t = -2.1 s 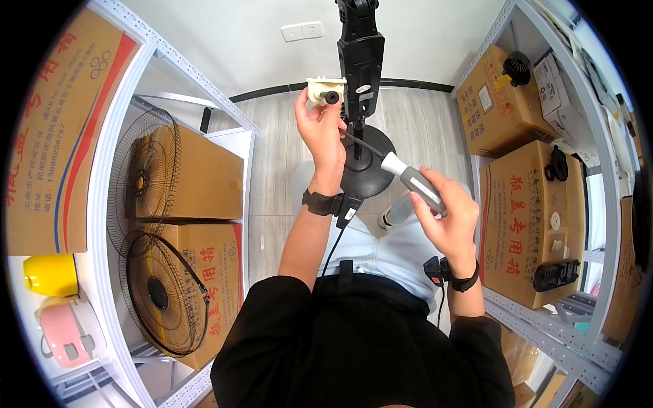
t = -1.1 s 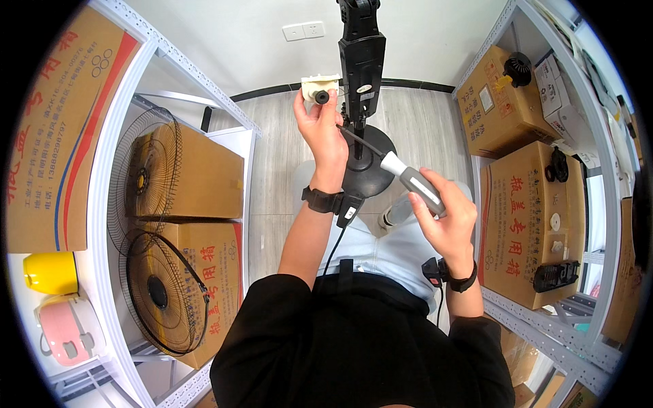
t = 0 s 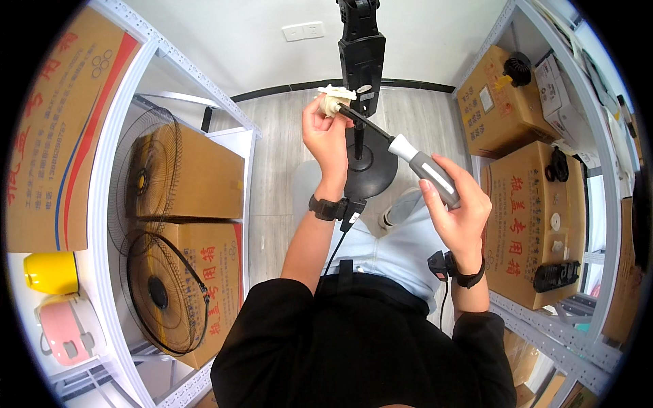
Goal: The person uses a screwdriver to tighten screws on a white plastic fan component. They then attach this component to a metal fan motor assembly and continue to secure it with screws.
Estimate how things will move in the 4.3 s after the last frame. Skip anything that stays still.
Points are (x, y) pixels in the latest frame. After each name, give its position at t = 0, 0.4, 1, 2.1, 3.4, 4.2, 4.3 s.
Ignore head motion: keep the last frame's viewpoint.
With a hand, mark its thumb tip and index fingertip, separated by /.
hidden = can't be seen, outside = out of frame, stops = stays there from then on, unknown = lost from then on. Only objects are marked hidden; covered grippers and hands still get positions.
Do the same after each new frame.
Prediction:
left hand: (341, 108)/(325, 94) (345, 111)/(330, 95) (347, 112)/(332, 94) stops
right hand: (423, 182)/(437, 160) (423, 180)/(436, 157) (434, 170)/(442, 152) (433, 168)/(437, 157) (433, 165)/(431, 156) (429, 163)/(425, 157) (432, 159)/(425, 158)

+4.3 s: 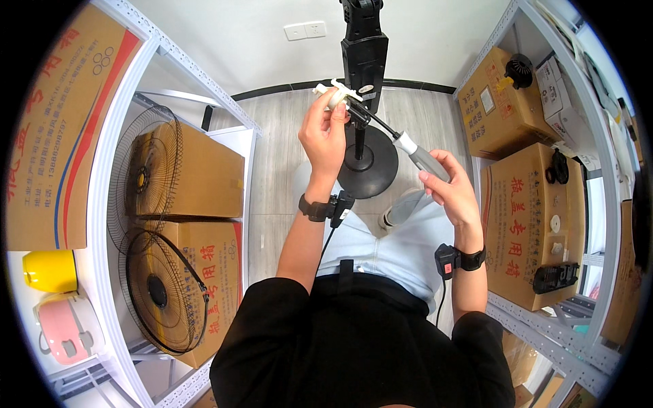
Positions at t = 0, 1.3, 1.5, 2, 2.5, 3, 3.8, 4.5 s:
white plastic fan gearbox with black knob: (338, 95) (342, 95) (343, 97) (374, 103) (415, 114) (407, 111) (343, 87) (351, 95)
screwdriver with grey and white handle: (413, 151) (417, 152) (419, 152) (527, 165) (568, 235) (564, 233) (432, 178) (439, 172)
small metal screw: hidden hidden hidden hidden hidden hidden (359, 130) (367, 115)
left hand: (341, 105)/(335, 91) (343, 106)/(337, 91) (343, 105)/(338, 92) (355, 102)/(370, 97) (399, 114)/(411, 108) (393, 113)/(406, 104) (323, 97)/(315, 77) (358, 116)/(330, 84)
right hand: (432, 159)/(425, 157) (423, 171)/(429, 152) (426, 173)/(433, 154) (530, 181)/(528, 175) (569, 241)/(570, 246) (565, 238)/(567, 244) (455, 185)/(439, 177) (464, 178)/(443, 172)

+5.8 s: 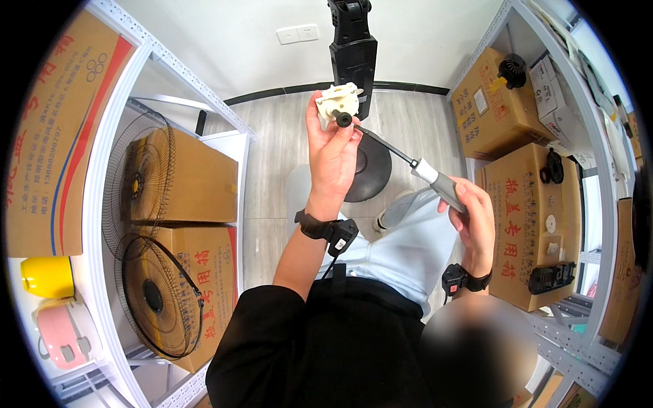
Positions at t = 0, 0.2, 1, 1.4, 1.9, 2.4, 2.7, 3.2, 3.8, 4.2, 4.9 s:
screwdriver with grey and white handle: (433, 178) (434, 179) (431, 178) (427, 177) (426, 171) (416, 170) (417, 168) (418, 162) (415, 165) stops
left hand: (350, 124)/(318, 91) (352, 127)/(318, 93) (329, 117)/(327, 92) (328, 115)/(331, 93) (334, 115)/(340, 92) (340, 118)/(333, 88) (357, 134)/(335, 90) (355, 129)/(332, 91) stops
right hand: (460, 184)/(440, 180) (457, 188)/(444, 181) (441, 197)/(443, 178) (436, 196)/(440, 179) (440, 187)/(445, 167) (428, 188)/(433, 165) (433, 179)/(435, 163) (441, 176)/(441, 161) (453, 169)/(430, 183) (433, 183)/(434, 169) (431, 180)/(436, 164)

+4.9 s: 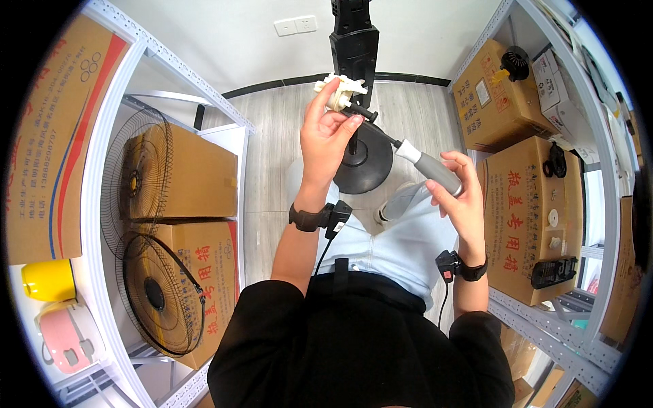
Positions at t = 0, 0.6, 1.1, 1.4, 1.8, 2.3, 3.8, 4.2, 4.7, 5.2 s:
white plastic fan gearbox with black knob: (342, 92) (348, 89) (348, 90) (351, 93) (347, 91) (353, 95) (392, 122) (396, 127) (397, 129) (386, 111)
screwdriver with grey and white handle: (417, 159) (425, 158) (423, 159) (425, 162) (419, 164) (476, 155) (427, 141) (425, 150) (430, 154) (431, 152)
left hand: (358, 118)/(333, 80) (360, 118)/(343, 73) (361, 119)/(344, 76) (361, 119)/(347, 80) (353, 112)/(340, 81) (353, 114)/(340, 85) (386, 138)/(375, 103) (402, 193)/(384, 109) (405, 194)/(395, 115) (387, 146)/(378, 97)
right hand: (435, 172)/(440, 156) (442, 170)/(440, 163) (429, 180)/(435, 160) (428, 178)/(437, 160) (425, 183)/(435, 163) (452, 168)/(450, 151) (391, 162)/(407, 105) (391, 175)/(403, 108) (393, 179)/(404, 110) (392, 160)/(413, 117)

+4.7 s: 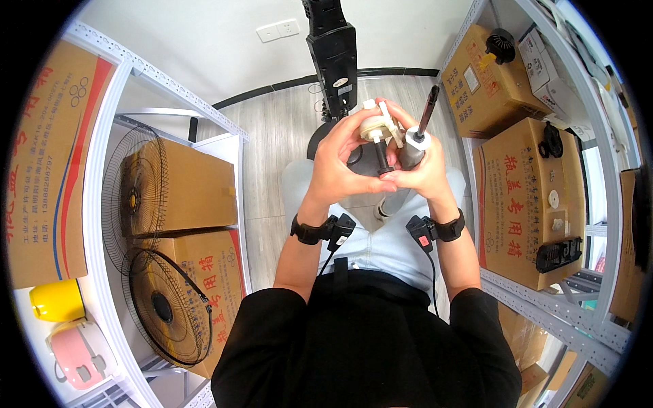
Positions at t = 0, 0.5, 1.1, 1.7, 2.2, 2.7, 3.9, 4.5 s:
white plastic fan gearbox with black knob: (379, 124) (365, 108) (350, 104) (342, 103) (340, 103) (348, 109) (346, 112) (349, 117)
left hand: (393, 189)/(376, 111) (369, 143)/(357, 95) (341, 121)/(337, 95) (343, 124)/(303, 93) (340, 122)/(305, 92) (363, 134)/(304, 89) (345, 137)/(296, 95) (358, 144)/(319, 101)
right hand: (380, 175)/(384, 104) (377, 157)/(394, 111) (379, 146)/(382, 135) (381, 146)/(386, 132) (382, 147)/(386, 132) (383, 143)/(385, 129) (379, 155)/(383, 139) (379, 155)/(383, 139)

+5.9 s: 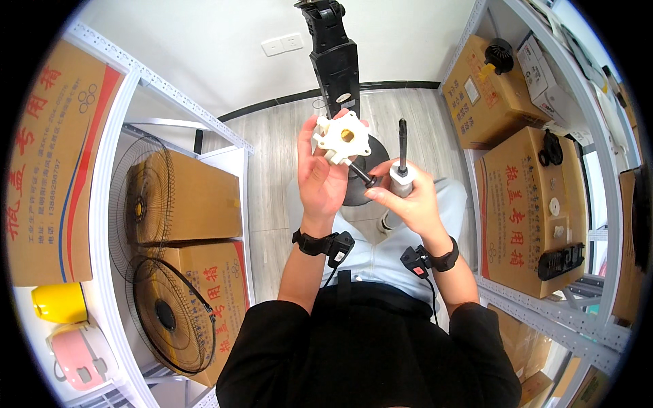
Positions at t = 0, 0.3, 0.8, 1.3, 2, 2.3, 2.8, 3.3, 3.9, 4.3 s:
white plastic fan gearbox with black knob: (343, 138) (330, 135) (318, 134) (331, 143) (334, 146) (334, 151) (331, 143) (320, 132) (333, 140) (334, 141)
screwdriver with grey and white handle: (402, 180) (406, 174) (415, 201) (415, 202) (414, 201) (414, 204) (419, 201) (437, 182) (417, 188) (414, 198)
left hand: (318, 159)/(314, 113) (300, 147)/(311, 107) (293, 145)/(299, 104) (314, 159)/(306, 107) (316, 162)/(304, 107) (320, 169)/(315, 115) (316, 162)/(311, 110) (283, 141)/(307, 99) (292, 145)/(316, 103) (299, 151)/(312, 103)
right hand: (369, 194)/(374, 175) (386, 183)/(394, 158) (416, 217)/(417, 186) (421, 219)/(421, 189) (416, 220)/(420, 188) (416, 222)/(420, 191) (423, 221)/(426, 189) (419, 198)/(424, 174) (397, 194)/(404, 182) (408, 208)/(412, 188)

